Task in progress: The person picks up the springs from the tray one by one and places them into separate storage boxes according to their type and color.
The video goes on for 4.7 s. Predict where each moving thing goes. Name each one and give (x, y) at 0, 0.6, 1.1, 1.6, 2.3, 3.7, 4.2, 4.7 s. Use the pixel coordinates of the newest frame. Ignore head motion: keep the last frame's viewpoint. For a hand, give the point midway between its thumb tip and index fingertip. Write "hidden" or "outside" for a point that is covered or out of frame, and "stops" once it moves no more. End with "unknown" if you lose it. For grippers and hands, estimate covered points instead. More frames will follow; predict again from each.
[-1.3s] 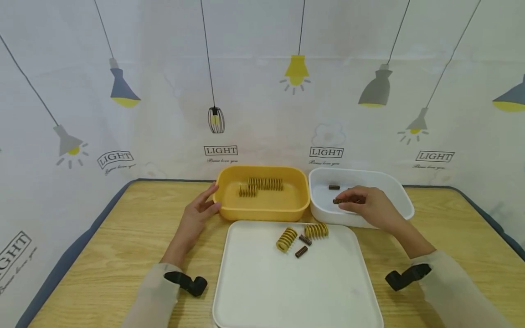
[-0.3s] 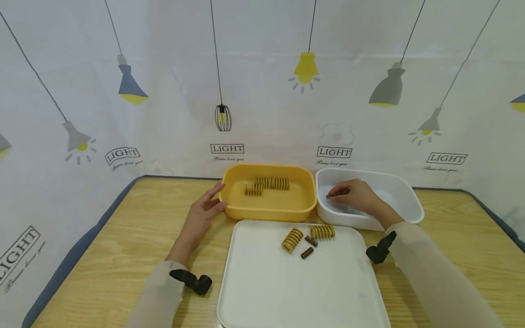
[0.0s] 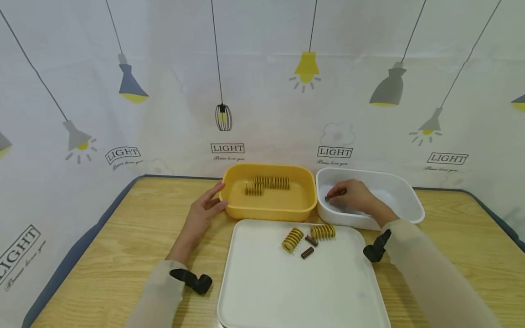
right hand: (326, 198) (327, 198) (329, 193) (331, 186) (334, 207) (320, 230) (321, 234) (321, 236)

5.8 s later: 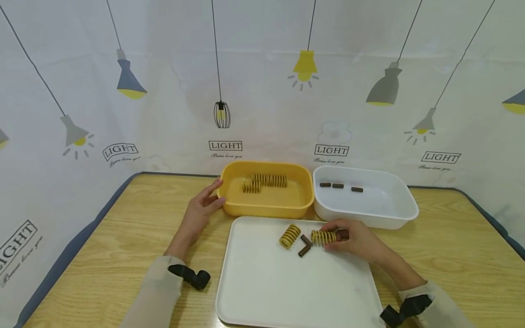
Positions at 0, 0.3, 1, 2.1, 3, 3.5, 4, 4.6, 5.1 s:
large yellow spring: (323, 237) (325, 235) (312, 208) (279, 191) (272, 192) (274, 195) (275, 195) (274, 188) (274, 188)
right hand: (320, 235) (321, 234) (308, 209) (277, 192) (270, 193) (271, 193) (273, 193) (275, 185) (274, 184)

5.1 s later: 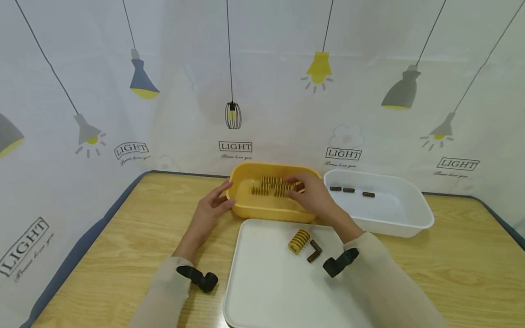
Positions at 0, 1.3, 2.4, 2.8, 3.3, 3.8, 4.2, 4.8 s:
small brown spring: (316, 246) (315, 244) (320, 243) (320, 243) (320, 243) (335, 219) (349, 208) (353, 200)
right hand: (284, 186) (313, 238) (316, 240) (318, 240) (318, 240) (334, 219) (347, 208) (350, 199)

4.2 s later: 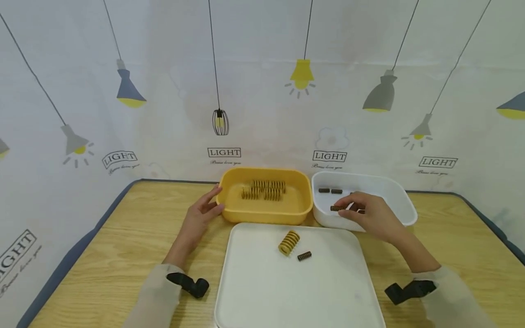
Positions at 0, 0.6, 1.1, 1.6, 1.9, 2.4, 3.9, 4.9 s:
small brown spring: (336, 208) (340, 200) (339, 197) (338, 199) (337, 202) (337, 203) (337, 195) (337, 195)
right hand: (333, 208) (337, 200) (337, 197) (335, 199) (334, 201) (335, 202) (331, 198) (304, 241)

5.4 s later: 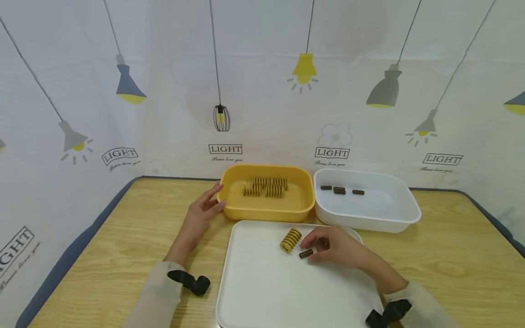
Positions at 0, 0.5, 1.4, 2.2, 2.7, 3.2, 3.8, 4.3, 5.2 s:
small brown spring: (306, 253) (306, 253) (306, 254) (316, 235) (327, 222) (337, 210) (344, 202) (340, 201) (334, 203)
right hand: (303, 249) (303, 249) (304, 250) (314, 234) (324, 221) (334, 210) (340, 202) (337, 201) (331, 204)

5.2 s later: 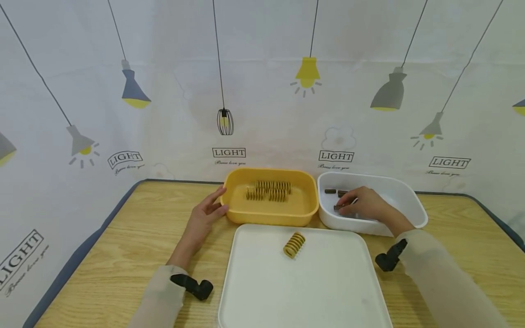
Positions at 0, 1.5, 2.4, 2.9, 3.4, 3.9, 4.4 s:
small brown spring: (338, 207) (333, 197) stops
right hand: (335, 207) (335, 193) (302, 230) (293, 244) (294, 245) (297, 248) (299, 246)

